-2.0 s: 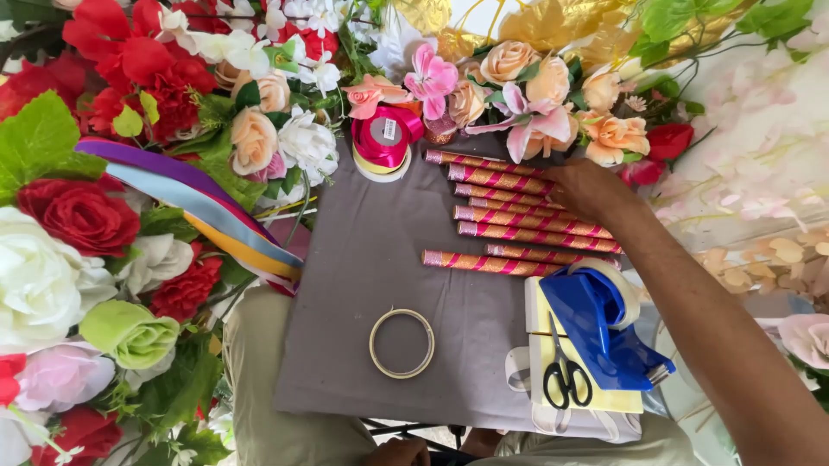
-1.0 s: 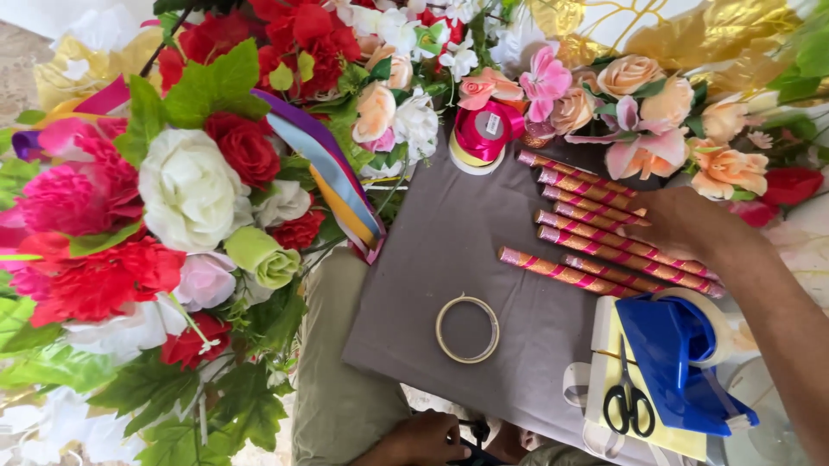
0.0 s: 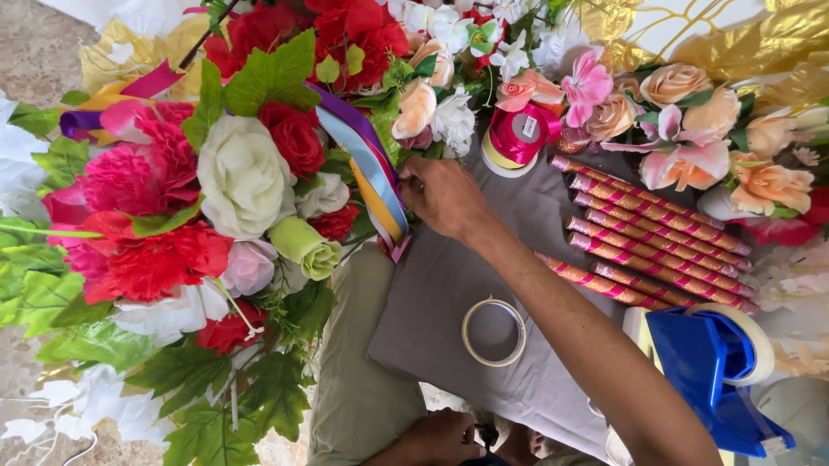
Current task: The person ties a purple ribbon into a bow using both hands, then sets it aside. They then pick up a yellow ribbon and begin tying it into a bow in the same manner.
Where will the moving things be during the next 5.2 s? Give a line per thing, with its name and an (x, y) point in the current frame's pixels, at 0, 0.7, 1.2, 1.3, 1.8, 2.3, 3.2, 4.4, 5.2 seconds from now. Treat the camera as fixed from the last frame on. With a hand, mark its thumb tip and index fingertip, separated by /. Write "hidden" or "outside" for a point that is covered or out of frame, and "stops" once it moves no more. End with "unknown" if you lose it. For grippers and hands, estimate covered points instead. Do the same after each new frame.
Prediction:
purple satin ribbon: (359, 127) (404, 105) (507, 186) (540, 240) (618, 393) outside outside (717, 422) (705, 435)
left hand: (481, 453)/(467, 443) outside/(470, 463) (495, 265)/(514, 229) (505, 226)/(531, 204) (518, 226)/(558, 225) (665, 375)/(685, 370) outside (674, 374)/(678, 374) (683, 426)/(677, 446)
right hand: (409, 186)/(402, 180) (476, 131)/(472, 137) (633, 228)/(634, 224) (683, 320)/(689, 319) outside outside (640, 436)/(637, 430) (674, 395)/(663, 401) (649, 381)/(656, 392)

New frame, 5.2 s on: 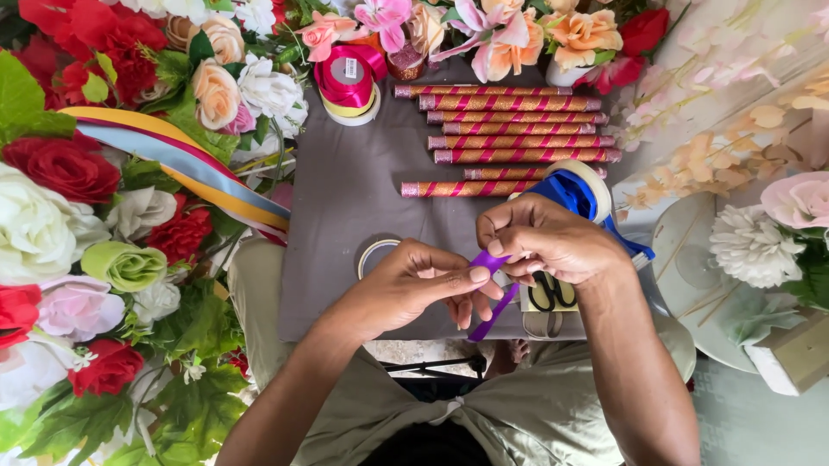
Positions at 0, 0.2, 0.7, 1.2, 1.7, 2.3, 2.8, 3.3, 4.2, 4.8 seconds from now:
purple satin ribbon: (491, 274) (489, 272) (478, 249) (448, 263) (434, 237) (454, 225) (475, 245) (479, 243) (491, 240) (488, 240)
left hand: (489, 276)/(497, 296) (486, 275)/(495, 292) (471, 248)/(481, 258) (471, 195)/(486, 185) (428, 159)/(449, 140) (483, 123)/(507, 108) (500, 169)/(517, 161) (505, 167)/(519, 177) (480, 198)/(481, 224) (484, 207)/(485, 238)
right hand: (492, 252)/(501, 260) (491, 252)/(499, 260) (472, 225)/(455, 236) (446, 240)/(444, 242) (441, 318)/(437, 327) (488, 360)/(485, 333) (489, 222)/(496, 205) (486, 209)/(489, 203) (501, 200)/(495, 195) (499, 192)/(491, 192)

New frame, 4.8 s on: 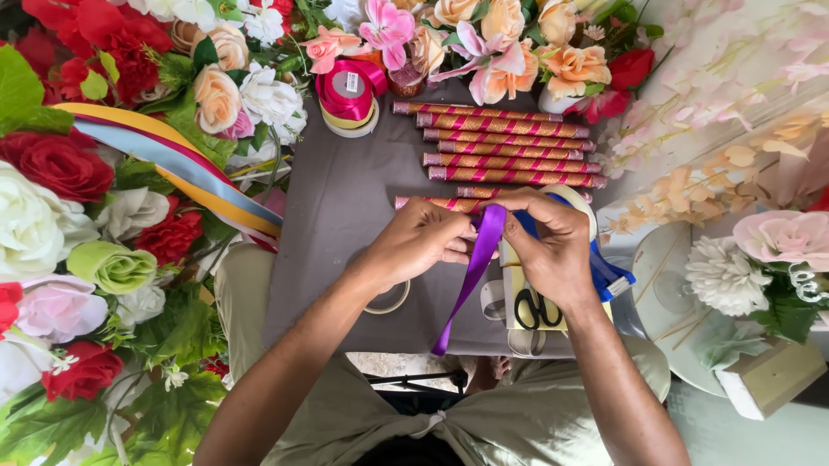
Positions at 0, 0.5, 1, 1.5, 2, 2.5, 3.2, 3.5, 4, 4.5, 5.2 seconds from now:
purple satin ribbon: (481, 259) (474, 259) (489, 266) (435, 290) (463, 271) (438, 234) (492, 246) (466, 261) (450, 232) (451, 233) (452, 260)
left hand: (479, 227)/(479, 257) (475, 238)/(482, 258) (471, 274)/(471, 291) (442, 293)/(459, 320) (468, 265)/(498, 280) (445, 207)/(483, 221) (497, 245)/(535, 252) (480, 227)/(500, 255) (481, 236)/(478, 173) (477, 233)/(475, 170) (465, 228)/(462, 170)
right hand: (493, 213)/(485, 212) (488, 216)/(479, 214) (513, 215)/(494, 223) (490, 280)/(477, 227) (449, 295)/(453, 278) (461, 357)/(451, 371) (445, 289)/(465, 267) (454, 284)/(442, 293) (451, 298)/(441, 302) (454, 304)/(445, 302) (470, 342)/(467, 354)

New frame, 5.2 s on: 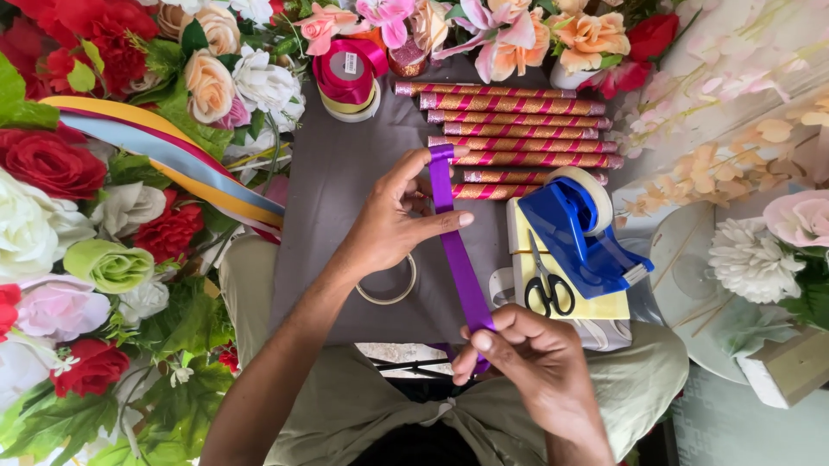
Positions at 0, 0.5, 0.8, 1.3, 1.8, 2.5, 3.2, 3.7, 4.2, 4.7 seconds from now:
purple satin ribbon: (456, 252) (497, 254) (501, 252) (512, 209) (497, 211) (472, 253) (462, 244) (467, 211) (462, 196) (456, 187)
left hand: (470, 217)/(466, 155) (465, 222)/(463, 168) (467, 229)/(464, 188) (475, 280)/(483, 234) (483, 315)/(499, 263) (486, 331)/(500, 272) (486, 285)/(497, 207) (491, 231)/(484, 178) (483, 204)/(476, 152) (479, 183)/(474, 130)
right hand: (476, 339)/(473, 351) (583, 301)/(557, 307) (583, 275)/(554, 284) (636, 76)/(610, 97) (554, 58)/(532, 67) (466, 132)/(452, 142) (445, 164)/(453, 165) (461, 215)/(438, 203) (461, 223)/(450, 231) (453, 248)/(453, 264)

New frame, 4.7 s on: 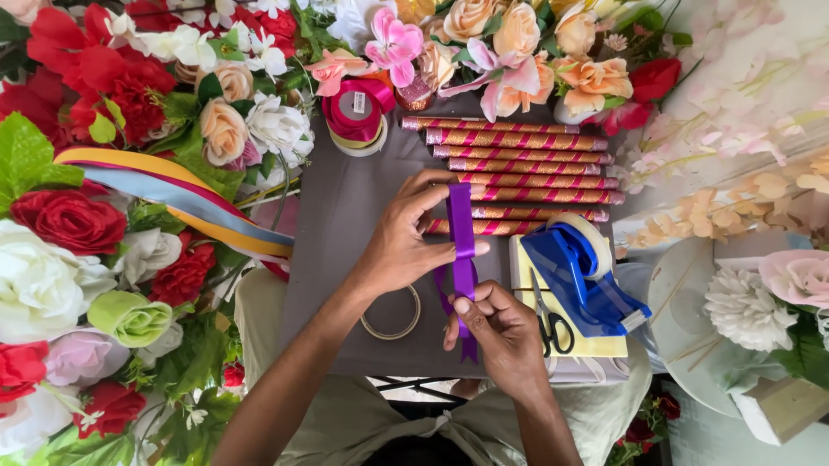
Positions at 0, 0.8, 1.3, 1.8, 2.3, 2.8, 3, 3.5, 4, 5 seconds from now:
purple satin ribbon: (461, 246) (469, 271) (484, 258) (480, 253) (471, 271) (459, 274) (457, 263) (458, 236) (448, 215) (454, 215)
left hand: (484, 246)/(480, 193) (470, 247)/(468, 198) (483, 303)/(479, 249) (494, 334)/(485, 279) (495, 340)/(477, 289) (487, 320)/(473, 266) (485, 303)/(473, 252) (484, 261)/(480, 198) (478, 235)/(472, 160) (490, 213)/(477, 130)
right hand: (458, 304)/(458, 317) (540, 335)/(522, 339) (556, 150)/(544, 166) (509, 140)/(495, 146) (475, 165)/(468, 178) (472, 230)/(452, 243) (458, 274)/(441, 270) (459, 274)/(445, 284) (463, 315)/(447, 319) (478, 367)/(480, 384)

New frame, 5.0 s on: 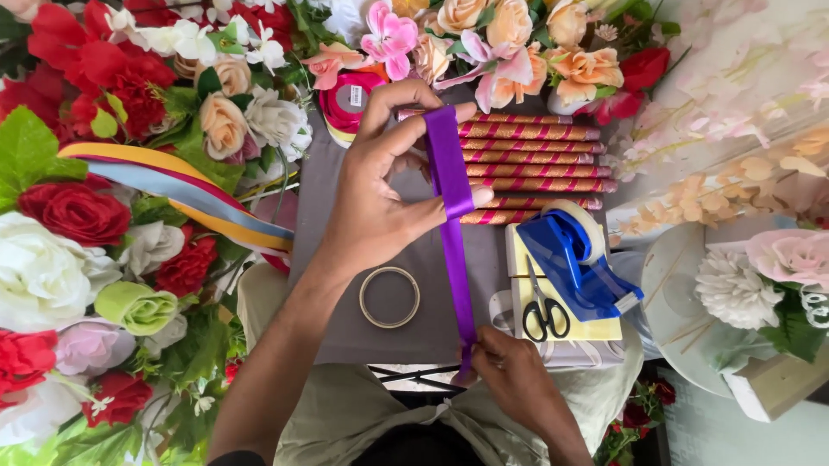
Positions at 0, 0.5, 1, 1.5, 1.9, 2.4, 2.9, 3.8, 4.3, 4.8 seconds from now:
purple satin ribbon: (452, 201) (481, 222) (462, 234) (481, 261) (487, 260) (481, 273) (462, 282) (470, 269) (450, 275) (452, 267)
left hand: (486, 193)/(472, 113) (508, 236)/(505, 163) (482, 223)/(478, 172) (484, 276)/(484, 220) (501, 321)/(493, 270) (503, 327)/(486, 277) (495, 324)/(482, 272) (472, 269)/(466, 241) (457, 271)/(475, 247) (480, 287)/(477, 243)
right hand: (478, 351)/(480, 367) (451, 284)/(460, 234) (467, 311)/(455, 316) (535, 243)/(513, 258) (507, 175)/(488, 191) (480, 192)/(470, 208) (481, 211)/(447, 219) (489, 311)/(496, 292) (439, 285)/(454, 254) (494, 266)/(498, 251)

